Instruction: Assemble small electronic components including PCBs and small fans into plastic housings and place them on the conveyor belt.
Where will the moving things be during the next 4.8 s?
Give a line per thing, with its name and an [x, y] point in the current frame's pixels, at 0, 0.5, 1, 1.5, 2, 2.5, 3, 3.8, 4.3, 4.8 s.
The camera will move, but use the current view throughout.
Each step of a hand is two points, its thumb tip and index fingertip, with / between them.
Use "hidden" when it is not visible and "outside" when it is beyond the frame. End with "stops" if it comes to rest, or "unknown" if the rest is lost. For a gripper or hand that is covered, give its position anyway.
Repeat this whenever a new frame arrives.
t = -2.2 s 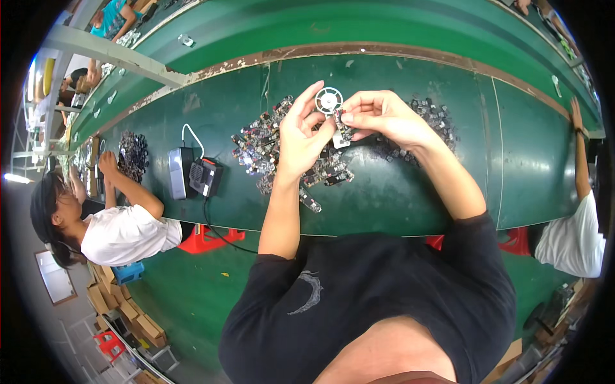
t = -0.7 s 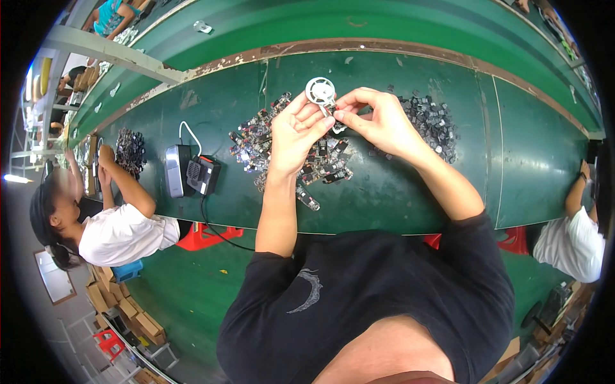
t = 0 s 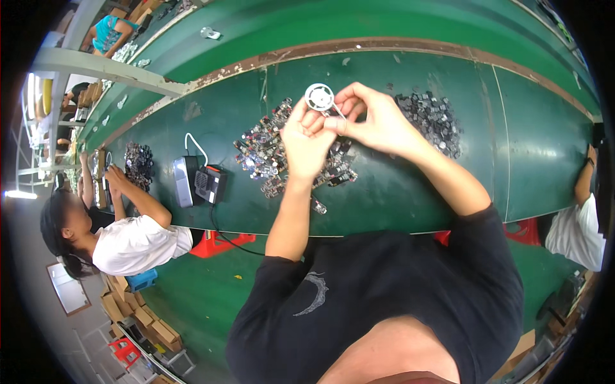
white plastic fan housing: [325, 105] [319, 107] [347, 10] [377, 2] stops
white plastic fan housing: [210, 34] [210, 34] [210, 34] [210, 34] outside [333, 74] [319, 126] [353, 117] [347, 123] [345, 120]
small black circuit board: [333, 117] [342, 125] [354, 21] [367, 19] [390, 15] stops
left hand: [337, 123]/[320, 91] [341, 122]/[322, 90] [310, 104]/[300, 86] [268, 36]/[249, 26] [267, 30]/[255, 21] [330, 95]/[320, 61] [323, 113]/[317, 86] [338, 110]/[328, 96] [335, 115]/[334, 98] [333, 119]/[328, 102]
right hand: [332, 123]/[339, 104] [340, 118]/[338, 101] [350, 16]/[358, 14] [370, 17]/[374, 16] [384, 53]/[381, 47] [345, 97]/[344, 79] [334, 119]/[333, 106] [362, 81]/[353, 78] [343, 113]/[337, 103] [340, 116]/[340, 106]

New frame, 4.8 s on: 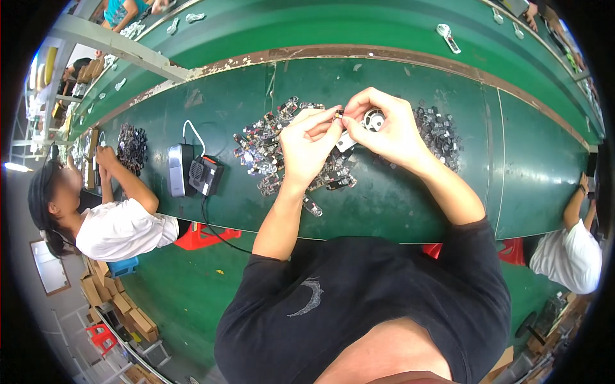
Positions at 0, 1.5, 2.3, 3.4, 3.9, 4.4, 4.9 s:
white plastic fan housing: [363, 127] [343, 100] [340, 101] hidden [350, 107] [325, 115] [330, 133]
small black circuit board: [339, 115] [323, 104] [334, 108] [335, 112] [355, 99] [334, 138] [348, 137]
small black square component: hidden hidden [364, 108] [337, 110] hidden hidden hidden
left hand: [340, 123]/[336, 106] [320, 109]/[322, 94] [336, 119]/[331, 95] [334, 117]/[332, 102] [344, 122]/[334, 95] [330, 115]/[307, 94] [336, 135]/[312, 86]
right hand: [348, 121]/[349, 111] [402, 96]/[403, 93] [367, 106]/[359, 99] [346, 121]/[343, 110] [362, 102]/[358, 97] [340, 138]/[336, 135] [353, 129]/[344, 129]

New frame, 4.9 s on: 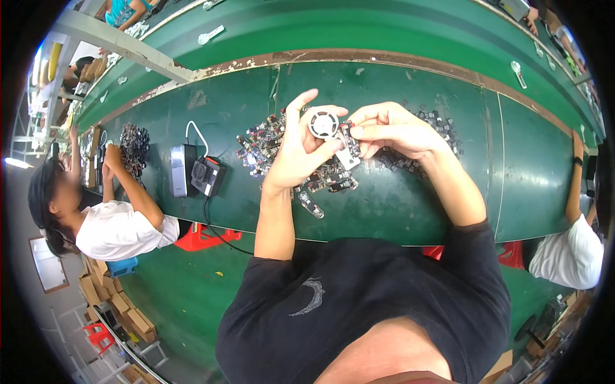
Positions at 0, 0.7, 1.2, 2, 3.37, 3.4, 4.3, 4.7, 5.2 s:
white plastic fan housing: [332, 135] [331, 118] [330, 118] [335, 116] [328, 121] [328, 121] [330, 109] [338, 55] [402, 27]
small black circuit board: [350, 140] [340, 135] [338, 134] [345, 135] [337, 139] [337, 139] [339, 128] [345, 69] [406, 36]
left hand: [338, 138]/[315, 89] [331, 124]/[316, 90] [330, 122]/[313, 90] [340, 133]/[323, 93] [343, 138]/[324, 94] [343, 139]/[325, 94] [345, 137]/[324, 94] [335, 132]/[312, 89] [308, 49]/[298, 32]
right hand: [354, 132]/[345, 132] [345, 131]/[344, 125] [347, 131]/[346, 123] [350, 129]/[351, 120] [353, 128]/[344, 127] [354, 129]/[344, 127] [347, 131]/[347, 119] [354, 68]/[355, 66] [406, 34]/[410, 33]

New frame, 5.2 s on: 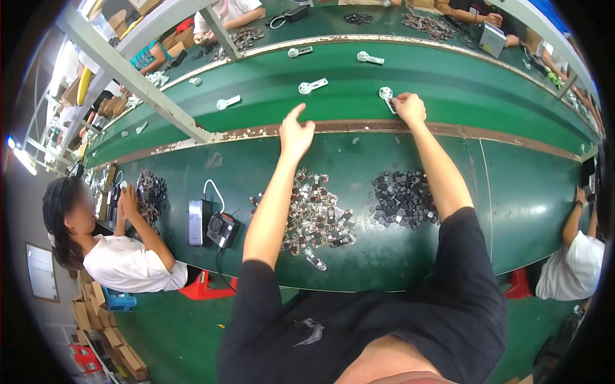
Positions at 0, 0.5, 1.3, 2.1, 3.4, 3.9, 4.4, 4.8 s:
white plastic fan housing: [388, 98] [412, 115] stops
white plastic fan housing: [312, 85] [340, 91] [342, 208] [359, 200] [352, 201] [352, 200] [353, 198] [357, 196]
small black circuit board: [392, 106] [415, 120] [415, 120] [415, 120] [415, 120] hidden hidden hidden
small black circuit board: hidden hidden hidden [327, 188] [338, 184] [344, 186] stops
left hand: [311, 122]/[303, 105] [333, 102]/[325, 92] [329, 190]/[327, 171] [315, 187]/[327, 174] [343, 191]/[337, 172] [347, 194]/[341, 176] stops
right hand: [395, 99]/[399, 98] [401, 123]/[399, 116] [357, 168]/[355, 162] [364, 187]/[360, 177] [359, 200]/[356, 185] [359, 198]/[359, 188] [359, 200]/[358, 192] [356, 199]/[355, 193]

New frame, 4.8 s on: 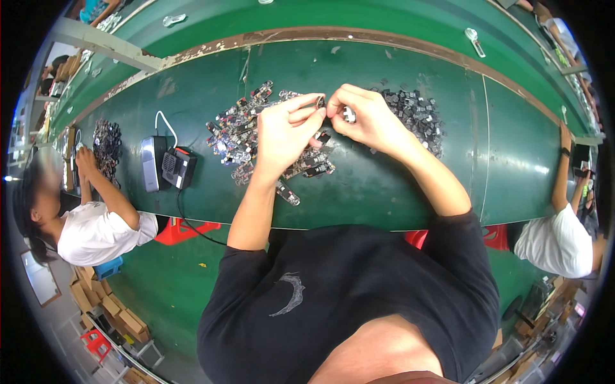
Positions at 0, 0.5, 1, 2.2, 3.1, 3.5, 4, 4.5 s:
white plastic fan housing: [348, 114] [321, 101] [320, 83] [332, 88] [321, 87] [316, 81] [313, 82] [327, 86]
small black circuit board: [321, 104] [317, 107] [314, 95] [327, 102] [325, 102] [324, 96] [334, 87] [325, 103]
small black square component: hidden hidden hidden [346, 101] [327, 101] [325, 92] [336, 85] [325, 101]
left hand: [321, 113]/[318, 96] [305, 98]/[308, 95] [310, 104]/[312, 89] [324, 109]/[325, 91] [326, 112]/[321, 93] [320, 108]/[318, 88] [330, 116]/[325, 83] [326, 113]/[321, 92]
right hand: [337, 120]/[337, 112] [372, 70]/[379, 68] [388, 87]/[387, 81] [350, 103]/[343, 95] [338, 104]/[334, 97] [335, 100]/[333, 90] [344, 95]/[343, 81] [338, 109]/[335, 99]

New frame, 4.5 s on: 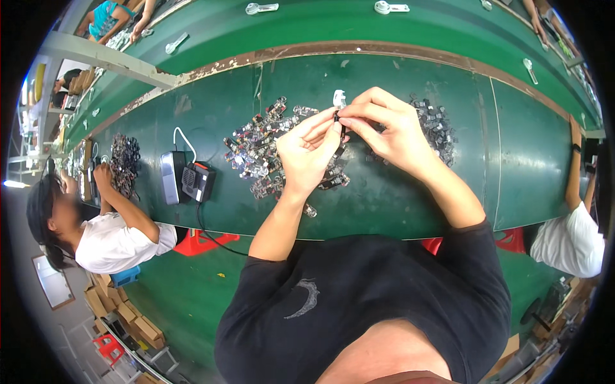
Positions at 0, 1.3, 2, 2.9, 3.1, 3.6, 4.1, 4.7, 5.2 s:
white plastic fan housing: [339, 100] [328, 93] [330, 97] [330, 101] [331, 105] [328, 106] [327, 103] [329, 110] [329, 99]
white plastic fan housing: [391, 8] [387, 28] [387, 72] stops
small black circuit board: [337, 117] [322, 114] [333, 120] [341, 121] [342, 125] [342, 124] [344, 122] [343, 126] [343, 119]
small black square component: [337, 115] [320, 108] [333, 116] [340, 118] [341, 121] [341, 122] [344, 119] [343, 124] [343, 116]
left hand: [339, 127]/[333, 106] [319, 116]/[319, 98] [331, 126]/[326, 104] [337, 127]/[334, 108] [339, 130]/[336, 109] [339, 133]/[336, 112] [340, 134]/[335, 110] [341, 135]/[338, 113] [339, 131]/[335, 105]
right hand: [351, 123]/[347, 114] [392, 32]/[393, 22] [345, 125]/[340, 113] [348, 122]/[344, 112] [351, 124]/[345, 114] [350, 126]/[343, 117] [351, 123]/[348, 111] [352, 125]/[346, 118] [353, 124]/[348, 111]

